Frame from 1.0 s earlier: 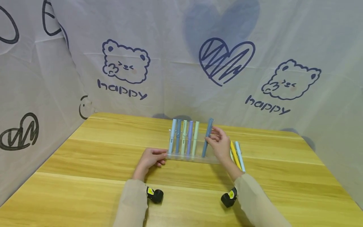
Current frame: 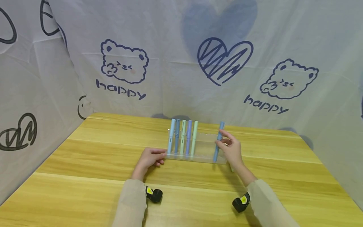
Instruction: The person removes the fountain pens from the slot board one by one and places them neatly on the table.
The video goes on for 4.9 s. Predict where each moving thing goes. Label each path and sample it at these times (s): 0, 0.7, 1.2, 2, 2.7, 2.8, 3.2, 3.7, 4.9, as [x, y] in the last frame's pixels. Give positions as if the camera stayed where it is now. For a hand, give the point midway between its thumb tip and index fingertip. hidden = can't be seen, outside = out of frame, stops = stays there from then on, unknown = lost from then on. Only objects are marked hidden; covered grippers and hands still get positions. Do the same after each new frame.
dark blue fountain pen: [219, 142] [232, 146] [241, 150] [247, 153] [244, 155] stops
right hand: [214, 135] [228, 138] [236, 142] [242, 144] [239, 148] [239, 148] [239, 151] [239, 149] [232, 141]

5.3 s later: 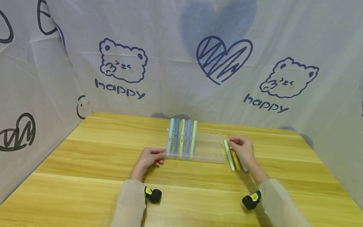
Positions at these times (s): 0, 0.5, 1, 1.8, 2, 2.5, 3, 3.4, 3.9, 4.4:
right hand: [224, 139] [215, 138] [206, 137] [195, 136] [193, 136] [190, 137] [191, 138] [191, 138] [192, 136] [193, 134]

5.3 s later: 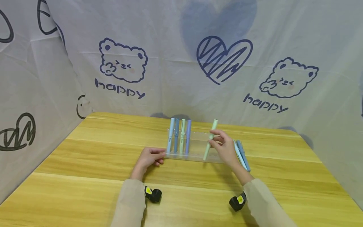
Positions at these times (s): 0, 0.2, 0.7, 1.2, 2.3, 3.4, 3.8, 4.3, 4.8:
light green fountain pen: [210, 140] [214, 140] [224, 140] [238, 140] [250, 146] [249, 154] stops
right hand: [206, 135] [211, 135] [220, 134] [233, 133] [242, 139] [242, 147] [242, 148] [242, 148] [245, 144]

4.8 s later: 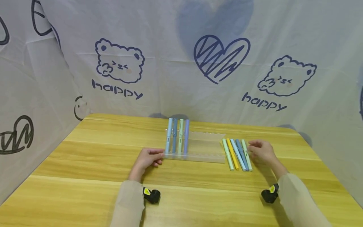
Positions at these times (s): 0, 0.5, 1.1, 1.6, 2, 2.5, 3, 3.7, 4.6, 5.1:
right hand: [244, 143] [240, 139] [231, 139] [222, 138] [210, 138] [198, 138] [191, 138] [185, 138] stops

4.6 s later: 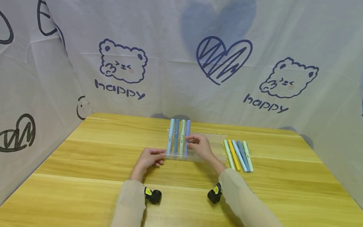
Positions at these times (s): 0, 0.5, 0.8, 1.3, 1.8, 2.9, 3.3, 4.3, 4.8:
purple fountain pen: [188, 138] [189, 138] [190, 136] [193, 135] [199, 137] [220, 143] [229, 144] [252, 141] [255, 147]
right hand: [185, 140] [186, 139] [186, 138] [189, 137] [194, 138] [216, 139] [225, 140] [246, 137] [248, 143]

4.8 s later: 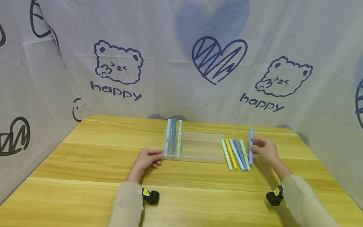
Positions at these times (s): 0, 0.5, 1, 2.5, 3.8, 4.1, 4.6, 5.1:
purple fountain pen: [251, 146] [251, 152] [250, 154] stops
right hand: [245, 142] [245, 147] [244, 149] [241, 140] [213, 136] [203, 137] [189, 136] [181, 137]

